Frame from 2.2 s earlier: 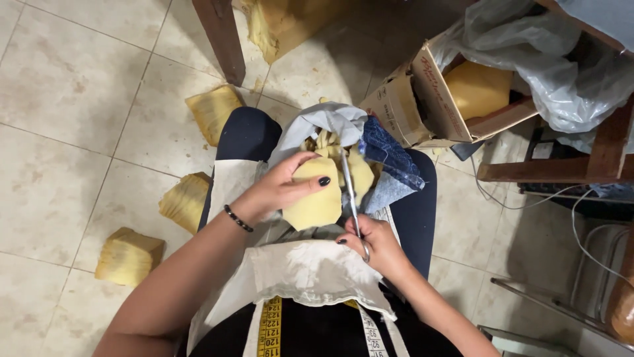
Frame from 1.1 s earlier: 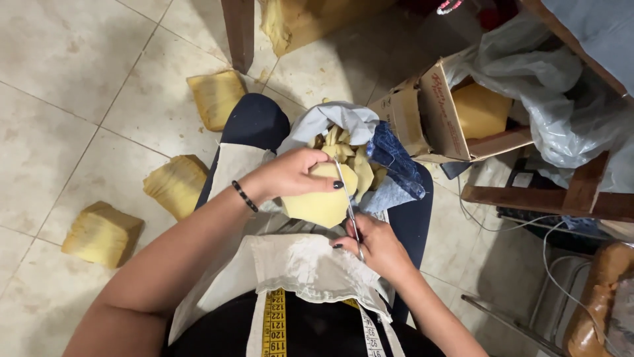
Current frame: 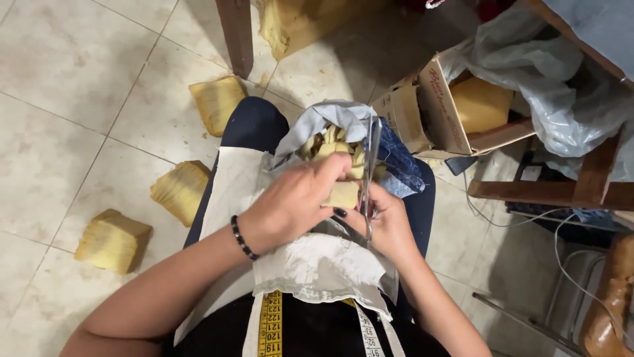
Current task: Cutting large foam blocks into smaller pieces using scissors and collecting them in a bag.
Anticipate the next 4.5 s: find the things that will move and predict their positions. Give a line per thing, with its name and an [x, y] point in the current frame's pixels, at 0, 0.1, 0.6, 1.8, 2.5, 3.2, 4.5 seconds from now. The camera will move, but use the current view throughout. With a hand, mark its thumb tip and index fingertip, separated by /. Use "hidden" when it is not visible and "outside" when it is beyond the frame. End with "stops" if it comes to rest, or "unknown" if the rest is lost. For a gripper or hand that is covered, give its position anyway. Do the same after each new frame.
metal scissors: [368, 178] [380, 168] [378, 186] [347, 202] [363, 209] [343, 208] [339, 205]
small pale yellow foam piece: [337, 193] [336, 189] [329, 187] [319, 194] [316, 186] [317, 186] [316, 181]
left hand: [342, 212]/[349, 168] [335, 210]/[332, 158] [324, 208]/[331, 167] [331, 176]/[330, 174] [320, 186]/[320, 158] [328, 184]/[324, 169] [329, 185]/[320, 161]
right hand: [337, 214]/[349, 188] [342, 205]/[353, 193] [347, 231]/[358, 210] [335, 238]/[349, 225] [357, 259]/[359, 237] [329, 241]/[346, 238] [326, 240]/[345, 229]

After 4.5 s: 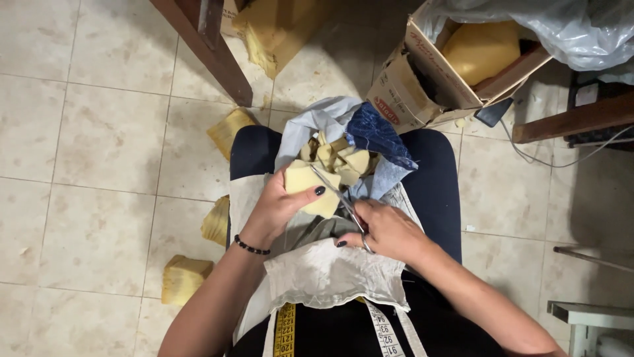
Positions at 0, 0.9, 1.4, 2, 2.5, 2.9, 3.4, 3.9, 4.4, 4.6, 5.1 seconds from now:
metal scissors: [346, 203] [357, 190] [346, 202] [363, 206] [346, 204] [346, 203] [344, 202] [350, 214] [338, 198] [339, 196] [339, 204]
small pale yellow foam piece: [312, 188] [311, 184] [314, 189] [299, 182] [309, 185] [306, 183] [306, 180] [300, 172] [306, 179] [301, 174] [311, 184]
left hand: [324, 190]/[313, 168] [316, 183]/[308, 164] [319, 190]/[311, 166] [304, 187]/[287, 165] [316, 190]/[301, 169] [319, 185]/[305, 164] [318, 182]/[306, 162] [306, 170]/[284, 151] [315, 175]/[292, 160] [306, 170]/[284, 158] [313, 177]/[305, 165]
right hand: [341, 241]/[360, 225] [361, 230]/[369, 224] [345, 240]/[356, 224] [360, 247]/[367, 226] [341, 242]/[357, 226] [343, 241]/[355, 228] [338, 233]/[355, 227] [349, 251]/[354, 230] [331, 233]/[343, 227] [332, 233]/[345, 230] [337, 245]/[341, 227]

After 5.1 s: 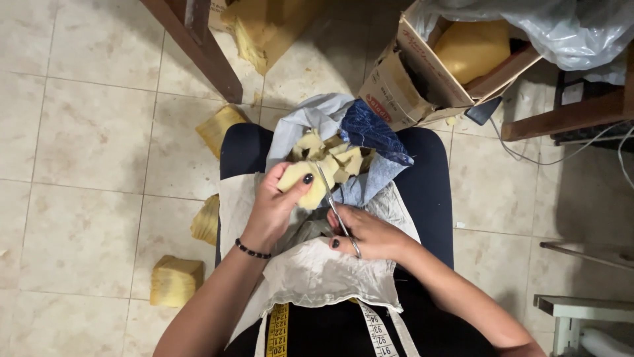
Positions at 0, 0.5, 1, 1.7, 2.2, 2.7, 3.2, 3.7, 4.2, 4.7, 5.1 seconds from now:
metal scissors: [332, 203] [330, 198] [329, 205] [332, 185] [420, 145] [411, 145] [423, 166] [445, 149] [451, 155] [467, 156] [398, 201]
small pale yellow foam piece: [303, 183] [302, 179] [294, 169] [293, 162] [288, 190] [327, 181] [324, 178] [321, 175] [333, 168] [303, 150] [296, 181]
blue denim bag: [340, 150] [340, 150] [340, 150] [340, 150] [340, 150] [343, 153] [344, 164] [350, 159] [356, 158] [358, 156] [355, 152]
left hand: [305, 176]/[297, 164] [304, 169]/[296, 155] [296, 181]/[280, 148] [300, 163]/[290, 142] [299, 169]/[297, 158] [352, 162]/[345, 145] [354, 149]/[338, 138] [349, 155]/[335, 140] [358, 156]/[341, 143] [309, 113]/[308, 92] [302, 190]/[300, 160]
right hand: [330, 244]/[334, 226] [323, 230]/[335, 229] [329, 248]/[336, 230] [329, 219]/[339, 221] [392, 196]/[398, 175] [385, 173]/[391, 180] [396, 204]/[404, 216] [416, 183]/[419, 198] [418, 187]/[424, 204] [432, 189]/[437, 193] [394, 269]/[394, 244]

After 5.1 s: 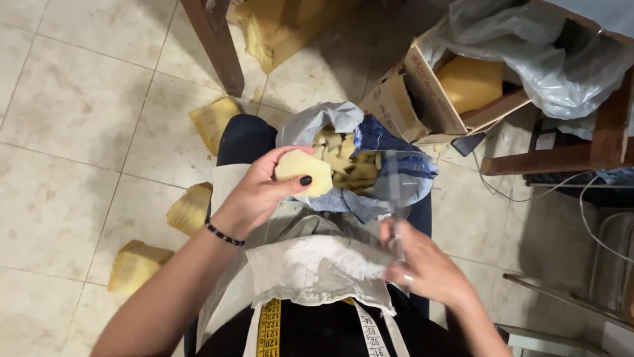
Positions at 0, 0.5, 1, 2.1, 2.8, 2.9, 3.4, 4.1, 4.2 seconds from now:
metal scissors: [395, 208] [341, 210] [343, 195] [338, 199] [334, 205] [335, 202] stops
small pale yellow foam piece: [303, 174] [315, 186] [318, 167] [321, 176] [323, 182] [321, 178] [307, 161] [326, 172] [326, 170]
left hand: [309, 184]/[309, 155] [323, 191]/[318, 165] [327, 169]/[323, 147] [323, 176]/[319, 157] [323, 184]/[319, 163] [323, 180]/[319, 160] [313, 162]/[306, 137] [329, 176]/[324, 159] [329, 173]/[325, 157]
right hand: [385, 272]/[386, 249] [332, 262]/[346, 232] [329, 232]/[343, 232] [327, 231]/[340, 232] [324, 246]/[331, 234] [323, 239]/[333, 233] [327, 239]/[333, 235] [324, 234]/[335, 231] [325, 230]/[336, 229]

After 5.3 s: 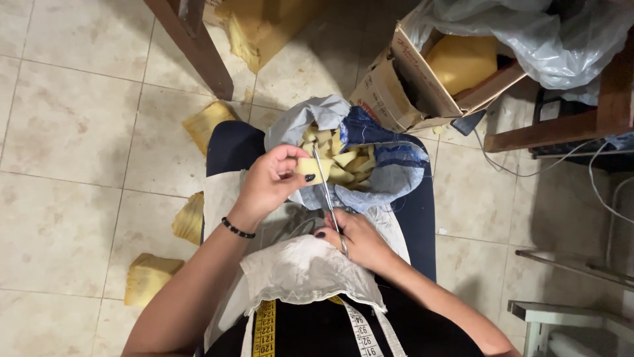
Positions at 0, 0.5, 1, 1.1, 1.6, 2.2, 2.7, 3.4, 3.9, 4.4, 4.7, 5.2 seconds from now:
metal scissors: [328, 197] [329, 194] [327, 203] [327, 202] [328, 196] [325, 205] [326, 201] [329, 193] [325, 205] [325, 195] [329, 197] [444, 193]
small pale yellow foam piece: [313, 171] [298, 159] [317, 177] [318, 175] [309, 163] [303, 169] [314, 176] [309, 164] [319, 178] [317, 171] [310, 165] hidden
blue denim bag: [347, 154] [347, 154] [347, 154] [347, 154] [347, 154] [347, 154] [347, 154] [347, 154] [347, 154] [347, 154] [347, 154] [325, 182]
left hand: [311, 181]/[310, 156] [300, 171]/[293, 146] [311, 181]/[310, 164] [311, 180]/[311, 164] [307, 171]/[299, 144] [298, 181]/[297, 153] [311, 186]/[313, 165] [304, 170]/[302, 148] [311, 178]/[310, 169] [312, 170]/[309, 162] [305, 166]/[304, 154] [324, 191]/[329, 164]
right hand: [319, 232]/[330, 229] [322, 238]/[328, 235] [319, 242]/[325, 231] [318, 238]/[328, 231] [319, 231]/[327, 230] [319, 244]/[321, 235] [319, 240]/[323, 233] [320, 227]/[328, 229] [317, 245]/[323, 233] [316, 227]/[324, 227] [322, 239]/[329, 233] [387, 205]/[414, 181]

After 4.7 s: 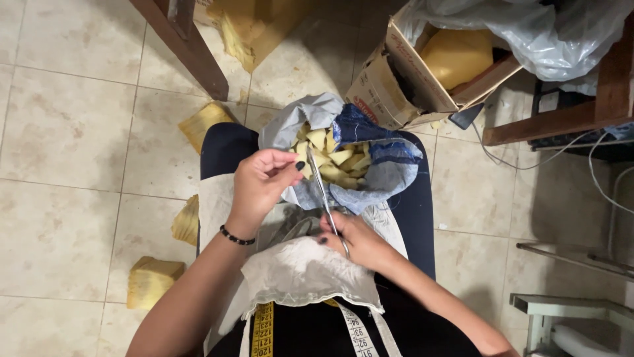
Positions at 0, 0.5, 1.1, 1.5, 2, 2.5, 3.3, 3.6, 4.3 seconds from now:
metal scissors: [325, 199] [440, 192] [437, 155] [433, 148] [434, 150] [435, 149] [450, 161] [370, 150] [394, 203]
blue denim bag: [341, 153] [322, 184] [341, 147] stops
large yellow foam block: hidden outside outside outside outside hidden [209, 154] [253, 185] [151, 142]
left hand: [299, 168]/[298, 157] [320, 193]/[325, 165] [354, 188]/[349, 187] outside outside unknown
right hand: [319, 242]/[325, 235] [382, 206]/[409, 181] [410, 154]/[412, 155] [395, 154]/[401, 159] [402, 153]/[405, 158] [404, 152]/[407, 155] [414, 236]/[391, 149] [316, 197]/[333, 157] [377, 260]/[360, 232]

